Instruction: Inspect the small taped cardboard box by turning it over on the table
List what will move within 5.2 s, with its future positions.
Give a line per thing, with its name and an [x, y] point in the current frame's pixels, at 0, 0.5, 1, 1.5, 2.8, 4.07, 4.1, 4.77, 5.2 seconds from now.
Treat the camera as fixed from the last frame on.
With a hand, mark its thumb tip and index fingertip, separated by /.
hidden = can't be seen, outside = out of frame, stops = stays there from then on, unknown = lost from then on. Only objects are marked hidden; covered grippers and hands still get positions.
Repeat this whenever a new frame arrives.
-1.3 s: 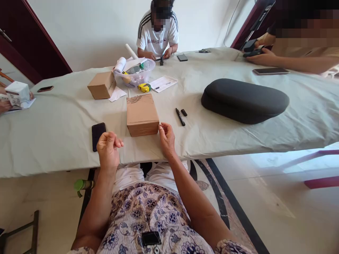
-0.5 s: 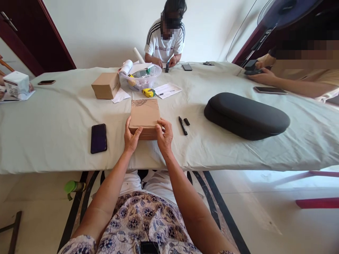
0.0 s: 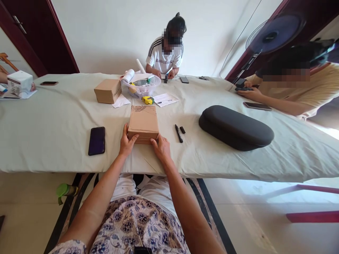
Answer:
small taped brown cardboard box with dark stamp: [143, 124] [149, 125] [146, 125] [147, 126] [147, 121] [135, 113] [137, 113] [151, 124] [145, 126]
left hand: [139, 134]/[128, 123] [145, 143]/[132, 125] [143, 141]/[128, 125] [139, 141]/[129, 127] [139, 135]/[134, 125] [130, 133]/[127, 122] [132, 134]/[127, 121] [148, 144]/[133, 125] [136, 136]/[130, 125]
right hand: [151, 140]/[153, 134] [155, 139]/[166, 129] [157, 139]/[160, 130] [155, 143]/[160, 135] [156, 138]/[154, 139] [162, 139]/[172, 130] [160, 140]/[173, 130] [151, 142]/[165, 134] [159, 139]/[159, 132]

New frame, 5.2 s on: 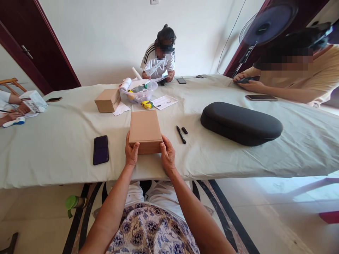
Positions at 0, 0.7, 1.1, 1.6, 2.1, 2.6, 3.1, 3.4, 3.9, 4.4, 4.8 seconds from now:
small taped brown cardboard box with dark stamp: [146, 131] [139, 131] [140, 129] [140, 129] [143, 129] [147, 128] stops
left hand: [137, 142]/[131, 131] [118, 140]/[125, 135] [122, 140]/[129, 135] [123, 140]/[129, 135] [127, 139]/[130, 133] [133, 139]/[132, 132] [135, 141]/[133, 133] [134, 142]/[132, 136] [135, 142]/[133, 136] [135, 142]/[132, 136] [135, 145]/[132, 136]
right hand: [161, 143]/[160, 136] [150, 150]/[151, 137] [153, 147]/[154, 136] [156, 145]/[155, 135] [157, 146]/[157, 136] stops

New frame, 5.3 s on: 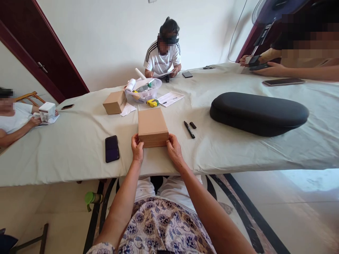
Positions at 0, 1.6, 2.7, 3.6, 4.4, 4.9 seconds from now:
left hand: [142, 142]/[139, 135] [143, 142]/[141, 135] [143, 142]/[140, 136] [149, 132]/[139, 126] [145, 139]/[140, 132] [146, 144]/[142, 138]

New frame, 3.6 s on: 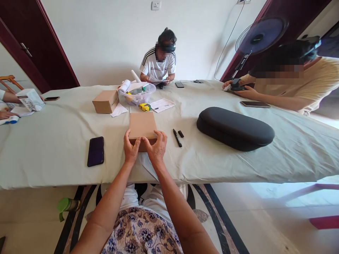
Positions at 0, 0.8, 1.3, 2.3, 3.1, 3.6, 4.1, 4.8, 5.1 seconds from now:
left hand: [139, 137]/[129, 129] [134, 143]/[130, 135] [134, 148]/[131, 141] [135, 145]/[123, 135] [131, 145]/[126, 136] [133, 146]/[126, 136] [134, 147]/[122, 134] [129, 145]/[121, 135] [130, 146]/[123, 136]
right hand: [144, 137]/[153, 131] [156, 146]/[156, 144] [156, 148]/[155, 144] [151, 146]/[152, 141] [154, 145]/[156, 141] [153, 145]/[155, 142] [146, 151]/[149, 149] [147, 150]/[157, 137] [158, 146]/[159, 143]

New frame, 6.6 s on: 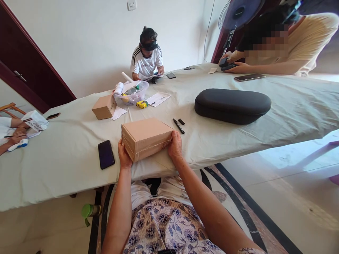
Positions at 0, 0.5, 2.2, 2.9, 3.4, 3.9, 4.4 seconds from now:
small taped brown cardboard box with dark stamp: [147, 138] [146, 133] [151, 129] [150, 130] [148, 132] stops
right hand: [173, 131]/[170, 134] [170, 132]/[168, 126] [175, 132]/[170, 132] [175, 134]/[172, 132] [172, 134]/[170, 133] [159, 133]/[170, 123] [153, 132]/[165, 121]

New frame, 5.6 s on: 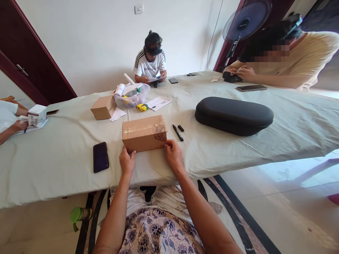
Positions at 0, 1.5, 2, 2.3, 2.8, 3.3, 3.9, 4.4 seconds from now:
small taped brown cardboard box with dark stamp: [144, 134] [142, 136] [137, 132] [150, 128] [148, 128] stops
left hand: [133, 151]/[127, 145] [141, 151]/[120, 142] [132, 145]/[122, 135] [145, 136]/[146, 126] [144, 134]/[145, 126] [138, 130]/[141, 126] [138, 128]/[141, 125] [133, 132]/[131, 123]
right hand: [167, 145]/[164, 142] [163, 148]/[167, 140] [154, 153]/[152, 148] [156, 151]/[155, 150] [148, 129]/[164, 113] [151, 124]/[156, 119] [161, 124]/[158, 122] [145, 141]/[140, 134]

